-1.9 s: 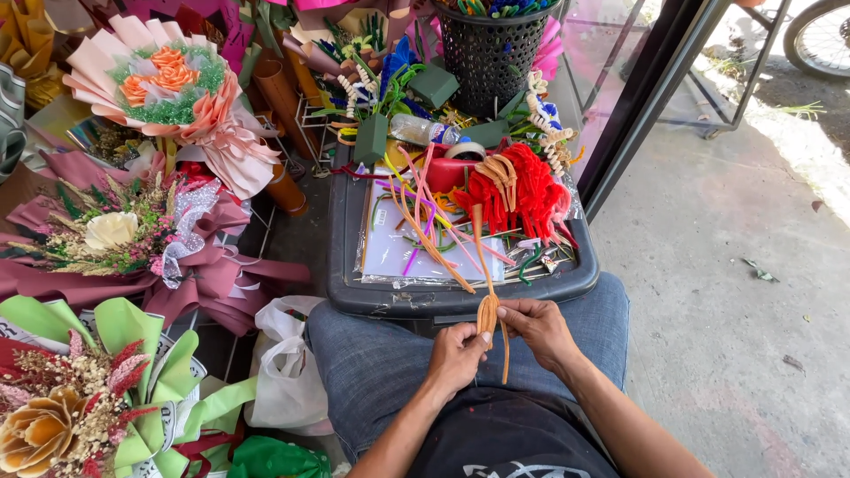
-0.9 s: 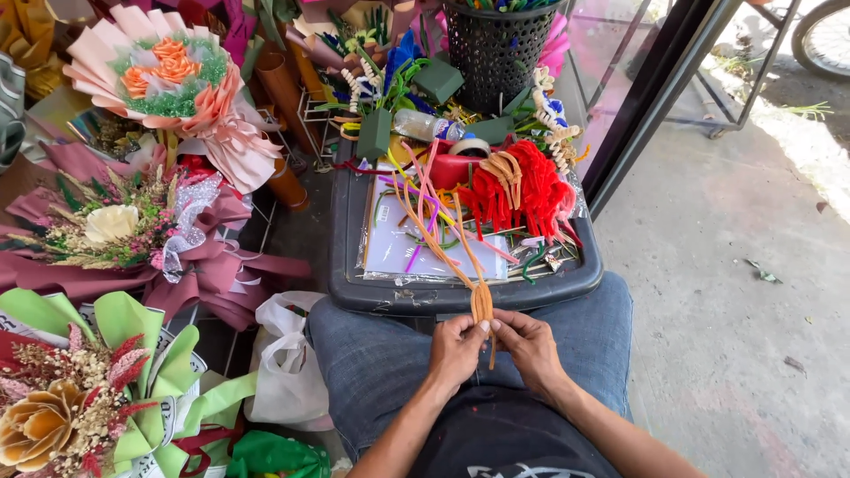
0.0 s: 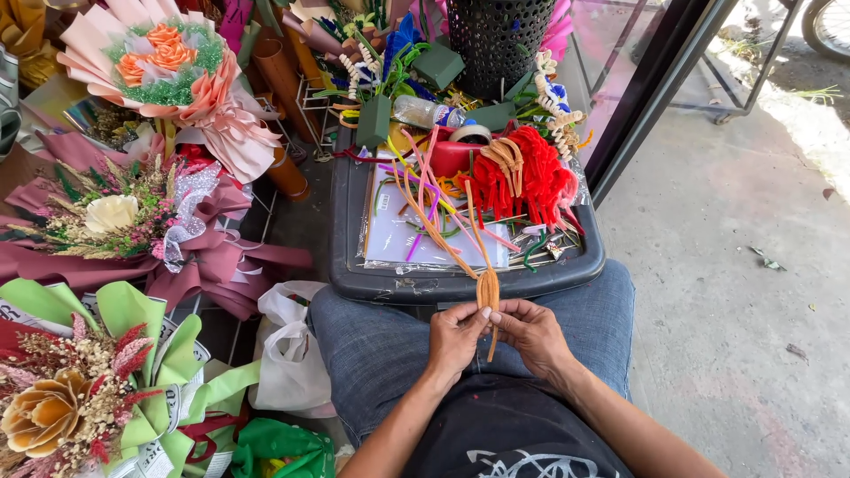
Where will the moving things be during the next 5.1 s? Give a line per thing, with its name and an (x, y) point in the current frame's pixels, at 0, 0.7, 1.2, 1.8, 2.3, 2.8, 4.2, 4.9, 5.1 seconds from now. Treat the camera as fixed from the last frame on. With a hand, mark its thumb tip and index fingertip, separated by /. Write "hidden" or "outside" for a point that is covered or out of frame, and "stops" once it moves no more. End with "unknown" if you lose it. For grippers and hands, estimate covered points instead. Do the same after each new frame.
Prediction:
orange pipe cleaner bundle: (487, 291) (490, 293) (488, 300) (480, 303) (477, 308) (485, 312) stops
left hand: (490, 307)/(489, 304) (487, 307)/(490, 304) (488, 305)/(491, 303) (484, 312)/(482, 315) (487, 301)/(486, 304) (494, 307)/(494, 309) (477, 304)/(484, 305) (496, 331)/(492, 325) (493, 329)/(491, 328)
right hand: (485, 314)/(490, 306) (488, 315)/(491, 311) (490, 319)/(494, 320) (492, 327)/(496, 322) (491, 333)/(492, 328) (492, 319)/(491, 323) (494, 313)/(496, 310) (492, 318)/(497, 310) (489, 319)/(496, 311)

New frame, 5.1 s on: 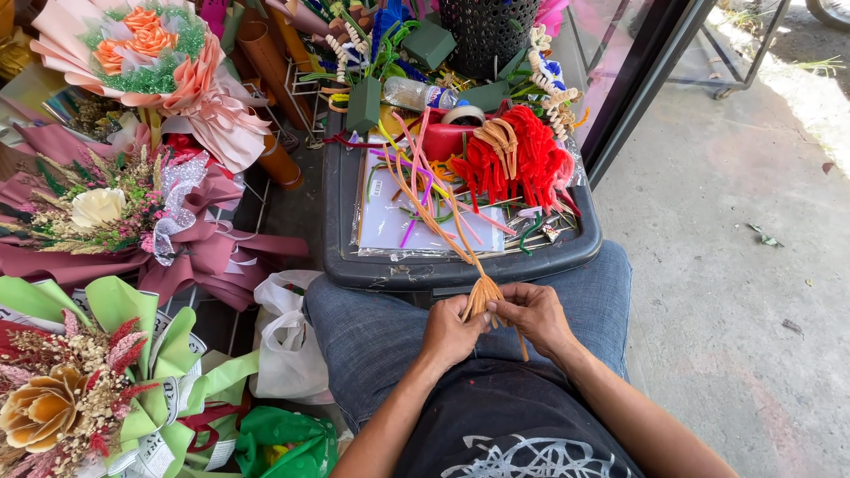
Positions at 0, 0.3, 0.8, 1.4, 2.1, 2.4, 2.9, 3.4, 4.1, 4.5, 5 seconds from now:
orange pipe cleaner bundle: (483, 296) (488, 298) (493, 297) (500, 296) (494, 291) (496, 291) (494, 293) (506, 302) (499, 299) (495, 293) (493, 290)
right hand: (485, 305)/(491, 296) (479, 307)/(484, 304) (492, 306)/(498, 311) (495, 303)/(502, 306) (496, 300)/(499, 304) (506, 301)/(511, 306) (506, 302)/(506, 302) (497, 284)/(497, 293) (495, 288)/(498, 288) (492, 304)/(496, 301) (490, 299)/(499, 299)

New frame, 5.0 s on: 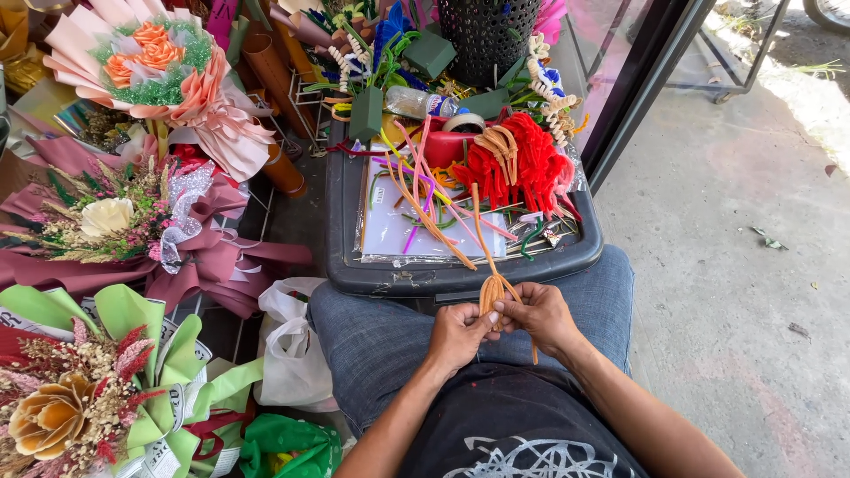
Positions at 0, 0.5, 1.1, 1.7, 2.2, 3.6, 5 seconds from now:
orange pipe cleaner bundle: (495, 295) (488, 290) (483, 284) (478, 275) stops
left hand: (499, 311)/(499, 313) (495, 309)/(496, 312) (488, 300)/(489, 304) (494, 285)/(494, 293) (498, 282)/(497, 290) (488, 282)/(498, 287) (489, 286)/(501, 292)
right hand: (493, 304)/(501, 303) (489, 298)/(497, 300) (499, 289)/(496, 281) (493, 288)/(491, 275) (492, 292)/(496, 283) (493, 290)/(480, 301) (490, 300)/(485, 318)

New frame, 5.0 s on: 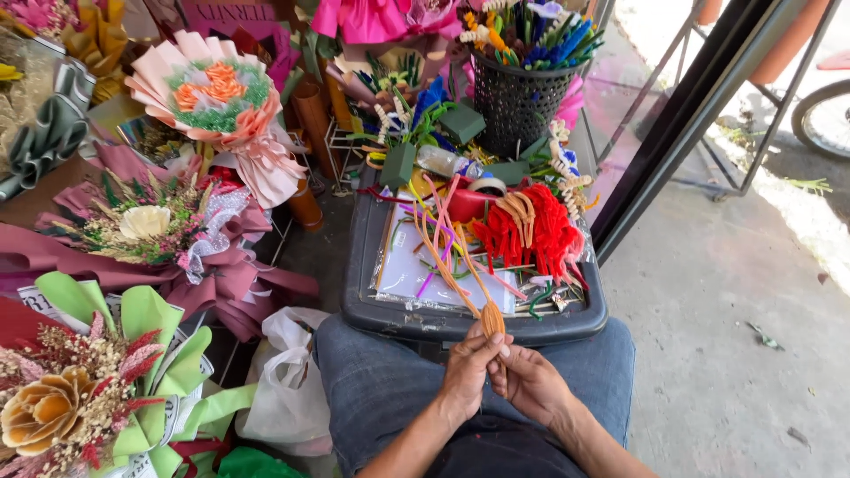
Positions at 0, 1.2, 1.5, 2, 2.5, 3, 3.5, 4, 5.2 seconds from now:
orange pipe cleaner bundle: (493, 321) (502, 340) (498, 338) (495, 339) (502, 340) (507, 334) stops
left hand: (503, 334)/(513, 341) (494, 322)/(498, 330) (494, 318)/(499, 326) (492, 313)/(494, 332) (485, 312)/(502, 293) (496, 322)/(500, 324) (509, 328)/(502, 342) (508, 330)/(495, 350) (505, 346)/(498, 342)
right hand: (501, 348)/(495, 365) (511, 356)/(510, 373) (502, 357)/(505, 371) (500, 359)/(499, 377) (510, 360)/(511, 378) (514, 350)/(512, 368) (507, 347)/(510, 370) (500, 354)/(505, 372) (503, 351)/(506, 376)

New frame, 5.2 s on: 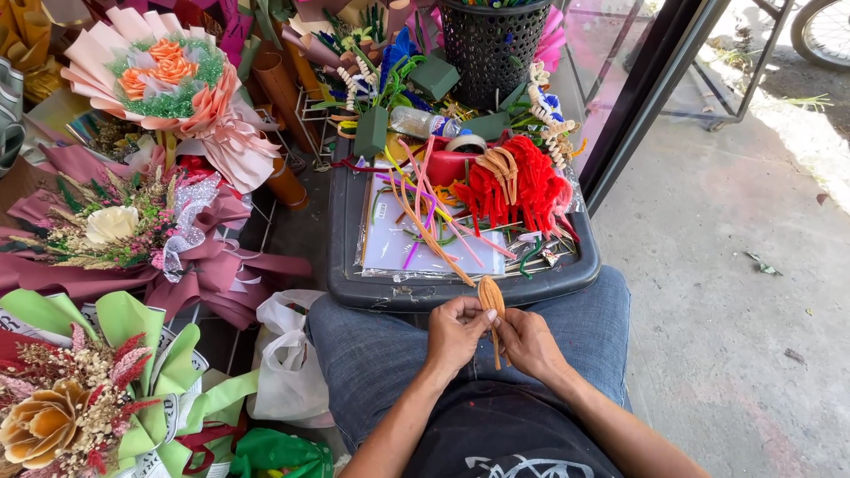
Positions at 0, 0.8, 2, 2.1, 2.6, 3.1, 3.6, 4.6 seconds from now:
left hand: (495, 311)/(487, 308) (498, 311)/(488, 312) (471, 285)/(471, 301) (470, 283)/(471, 299) (500, 335)/(508, 319) (493, 330)/(494, 329) (477, 312)/(481, 308) (491, 322)/(499, 315)
right hand: (493, 317)/(498, 341) (490, 325)/(499, 343) (490, 327)/(498, 355) (489, 325)/(496, 352) (498, 325)/(510, 350) (500, 330)/(510, 348) (505, 322)/(502, 316) (499, 314)/(495, 321)

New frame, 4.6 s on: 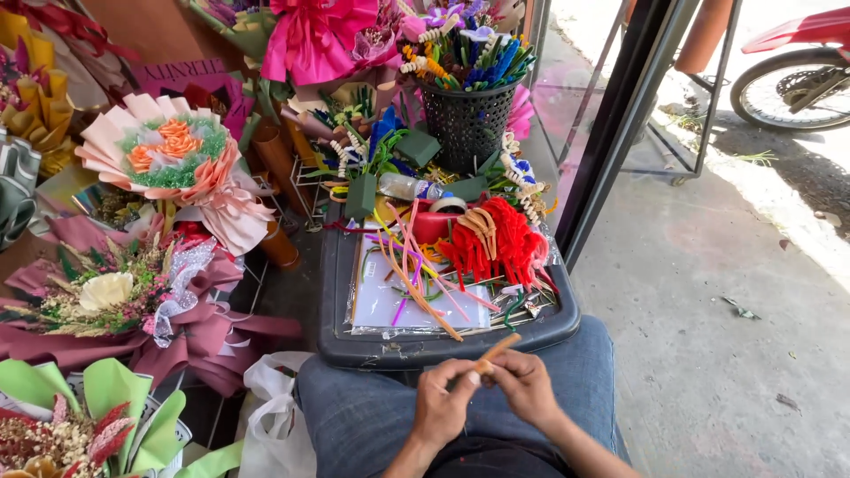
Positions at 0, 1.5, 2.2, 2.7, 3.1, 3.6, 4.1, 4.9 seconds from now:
orange pipe cleaner bundle: (486, 364) (473, 372) (481, 391) (480, 369) (479, 351) (476, 356) (479, 375) (498, 375)
left hand: (477, 374)/(485, 367) (471, 374)/(476, 373) (472, 395)/(478, 396) (481, 400)/(491, 405) (477, 368)/(464, 346) (469, 369)/(476, 373) (476, 367)/(483, 373) (492, 398)/(491, 392)
right hand: (485, 366)/(481, 374) (478, 371)/(480, 371) (485, 387)/(479, 386) (497, 415)/(489, 421) (492, 381)/(493, 388) (482, 363)/(474, 357) (491, 358)/(488, 369) (501, 354)/(505, 359)

